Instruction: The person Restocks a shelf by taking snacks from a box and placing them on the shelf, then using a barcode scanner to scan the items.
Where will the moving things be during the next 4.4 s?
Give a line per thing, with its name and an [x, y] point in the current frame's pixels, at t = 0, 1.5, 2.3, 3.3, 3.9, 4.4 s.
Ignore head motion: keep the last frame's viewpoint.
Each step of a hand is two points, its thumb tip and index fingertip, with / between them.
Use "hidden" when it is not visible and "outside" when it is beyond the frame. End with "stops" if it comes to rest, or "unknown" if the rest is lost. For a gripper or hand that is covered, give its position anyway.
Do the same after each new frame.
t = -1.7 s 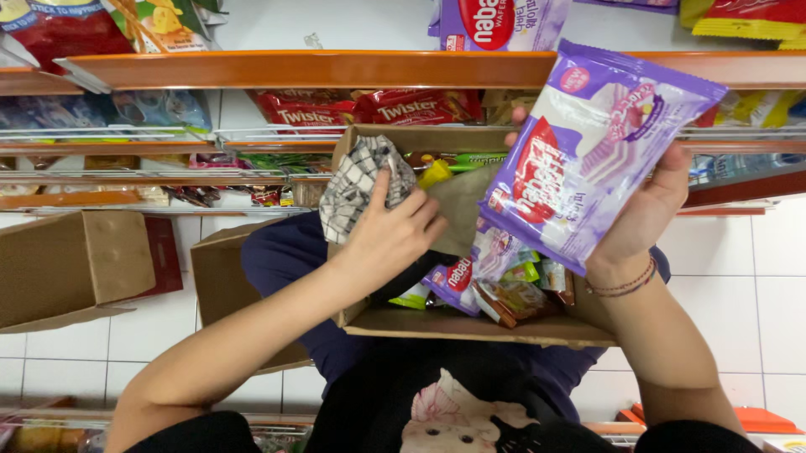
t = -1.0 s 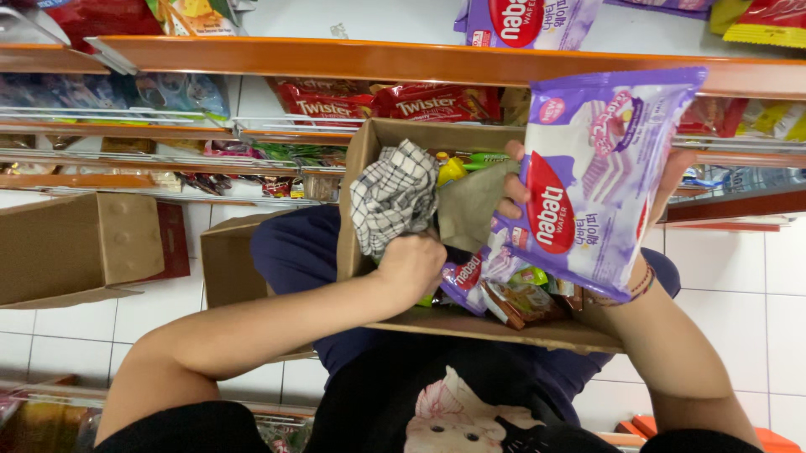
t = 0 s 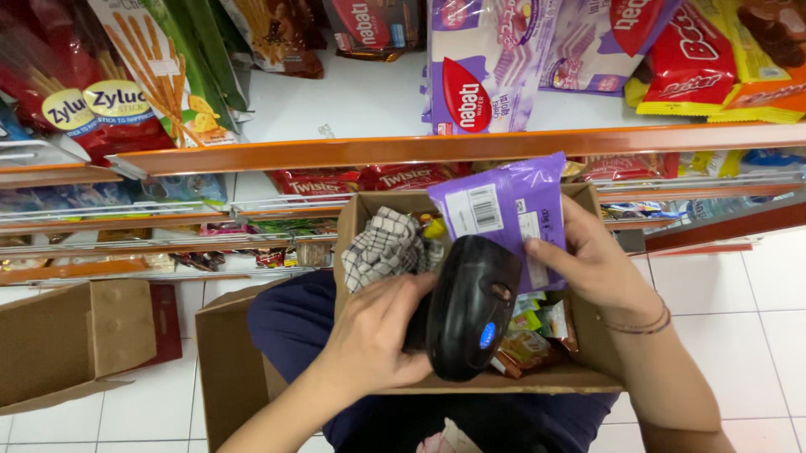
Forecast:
purple Nabati wafer pack: [506, 216] [522, 228] [542, 158] [522, 61] [511, 57] [512, 69]
black barcode scanner: [466, 308] [447, 271] [445, 304] stops
left hand: [437, 338]/[430, 282] [449, 318]/[422, 269] [468, 209]/[478, 150] [466, 107]/[450, 51] [460, 112]/[441, 53] [465, 118]/[458, 92]
right hand: [527, 244]/[519, 199] [544, 250]/[532, 199] [535, 188]/[567, 125] [536, 109]/[581, 62] [524, 116]/[578, 49] [520, 127]/[575, 64]

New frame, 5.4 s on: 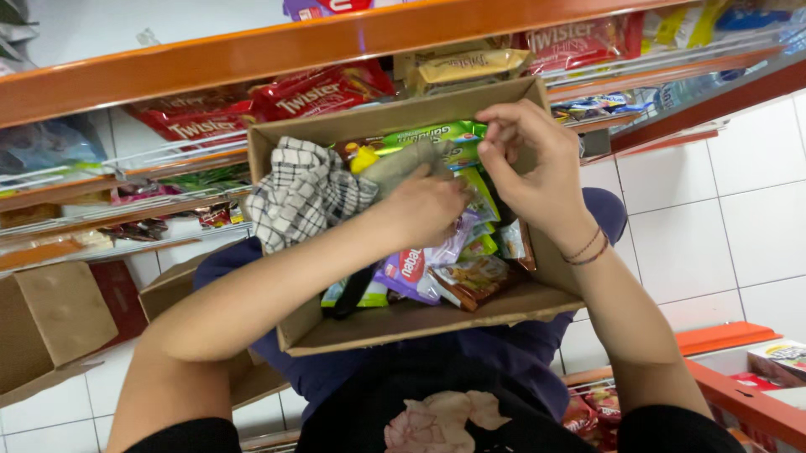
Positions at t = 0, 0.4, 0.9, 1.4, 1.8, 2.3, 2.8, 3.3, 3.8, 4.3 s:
purple Nabati wafer pack: [426, 258] [433, 254] [449, 197] [486, 95] outside outside outside outside outside outside
left hand: [445, 227]/[464, 203] [434, 249]/[450, 211] [461, 195]/[458, 157] [439, 137]/[415, 73] outside outside outside outside outside [431, 127]/[438, 97]
right hand: [486, 142]/[483, 120] [472, 155]/[467, 133] [469, 193]/[464, 143] [517, 145]/[534, 81] outside outside outside outside outside [571, 98]/[577, 78]

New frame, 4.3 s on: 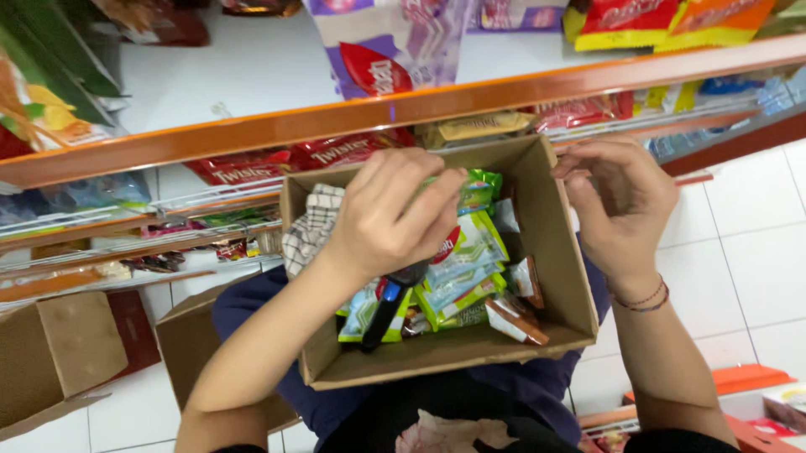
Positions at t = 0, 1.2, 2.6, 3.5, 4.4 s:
olive green cloth: [415, 211] [415, 211] [430, 154] [489, 228] [476, 199]
green Nabati wafer pack: [463, 249] [525, 231] [490, 213] [644, 145] [515, 237]
left hand: [448, 192]/[456, 170] [536, 243]/[504, 173] [450, 221]/[460, 142] [479, 271]/[508, 223] [488, 264]/[508, 205]
right hand: [572, 169]/[576, 153] [537, 260]/[525, 168] [533, 197]/[450, 150] outside/[672, 60] [520, 249]/[451, 172]

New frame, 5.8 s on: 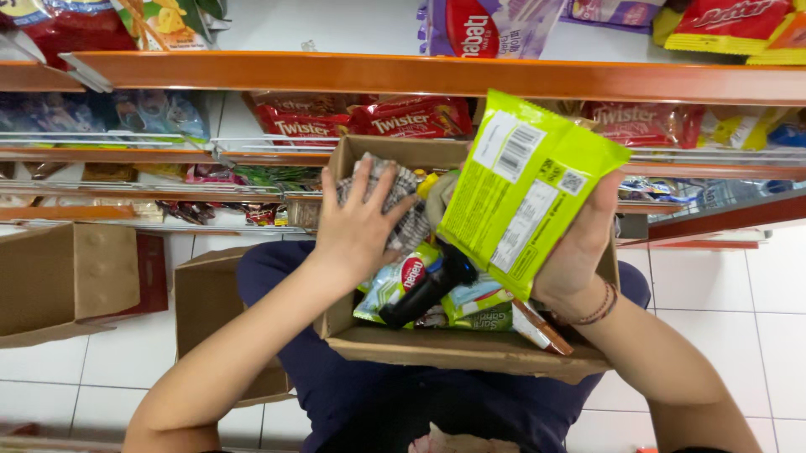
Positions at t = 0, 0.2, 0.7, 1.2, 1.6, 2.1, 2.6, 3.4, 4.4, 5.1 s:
black barcode scanner: [431, 287] [431, 287] [431, 287] [431, 287] [431, 287] [431, 287] [431, 287] [431, 287] [472, 275] [499, 241]
checkered cloth: [384, 201] [384, 215] [442, 180] [495, 185] [442, 244] [437, 210] [502, 180] [392, 202] [400, 209] [400, 209]
green Nabati wafer pack: [529, 191] [494, 201] [512, 215] [548, 194] [586, 172] [497, 189] [579, 164] [604, 197] [533, 212] [605, 197]
left hand: [398, 253]/[413, 198] [372, 239]/[402, 202] [482, 261]/[431, 131] [500, 250]/[502, 188] [439, 290]/[442, 241] [484, 278]/[481, 186] [517, 246]/[519, 169] [411, 248]/[436, 206] [462, 297]/[439, 279] [496, 300]/[495, 230]
right hand: [637, 173]/[497, 137] [581, 177]/[450, 160] [538, 240]/[477, 187] [574, 219]/[500, 195] [730, 162]/[571, 91] [497, 210]/[499, 162] [559, 207]/[499, 164] [670, 157]/[566, 139] [571, 234]/[562, 195] [642, 220]/[657, 177]

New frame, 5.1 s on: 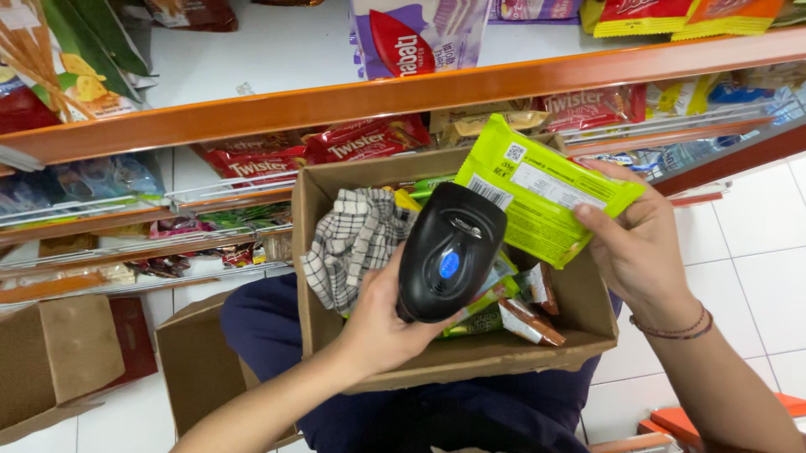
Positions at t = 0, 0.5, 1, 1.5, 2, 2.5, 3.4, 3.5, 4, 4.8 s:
black barcode scanner: [447, 254] [445, 269] [451, 259] [442, 274] [428, 270] stops
green Nabati wafer pack: [544, 191] [530, 180] [545, 168] [525, 218] [526, 178] [638, 9] [569, 10] [564, 12] [544, 3] outside
left hand: [458, 311]/[443, 243] [452, 315]/[442, 260] [432, 313]/[424, 260] [444, 279]/[437, 244] [475, 216]/[481, 169] [427, 45]/outside [422, 63]/outside [423, 62]/outside [423, 67]/outside [379, 160]/[372, 127]
right hand: [580, 207]/[585, 164] [574, 184]/[579, 152] [587, 183]/[600, 149] [532, 257]/[575, 247] [521, 246]/[580, 189] [613, 24]/outside [585, 8]/outside [575, 13]/outside [565, 24]/outside [451, 167]/[449, 138]

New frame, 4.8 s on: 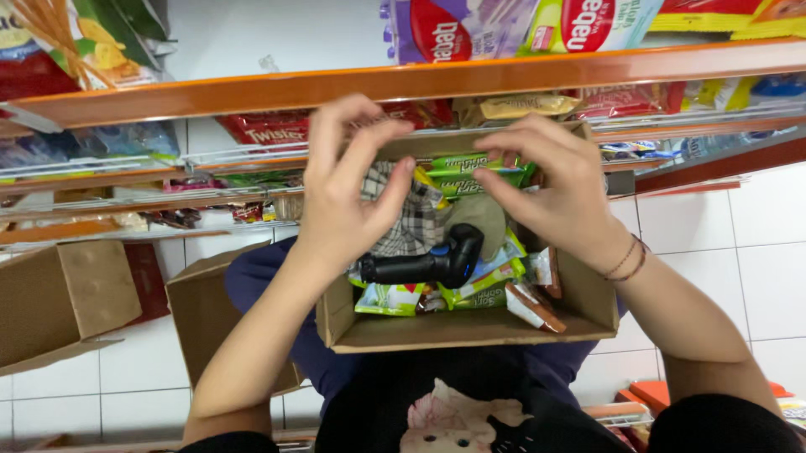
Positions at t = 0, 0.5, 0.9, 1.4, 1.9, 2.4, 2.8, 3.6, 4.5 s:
checkered cloth: [403, 216] [382, 204] stops
green Nabati wafer pack: [390, 298] [385, 302] [381, 304] [379, 298] [423, 228] [538, 151] outside outside outside
left hand: [406, 160]/[404, 128] [381, 221]/[371, 210] [385, 267]/[387, 236] [383, 229]/[391, 203] [417, 278]/[400, 172] [471, 195]/[442, 148] [634, 71]/outside [593, 115]/[638, 9] [582, 120]/[617, 51]
right hand: [481, 172]/[484, 143] [388, 306]/[364, 297] [390, 294]/[361, 290] [420, 314]/[354, 277] [403, 267]/[441, 140] [563, 191]/[666, 99] [753, 24]/outside [690, 29]/outside [650, 34]/outside

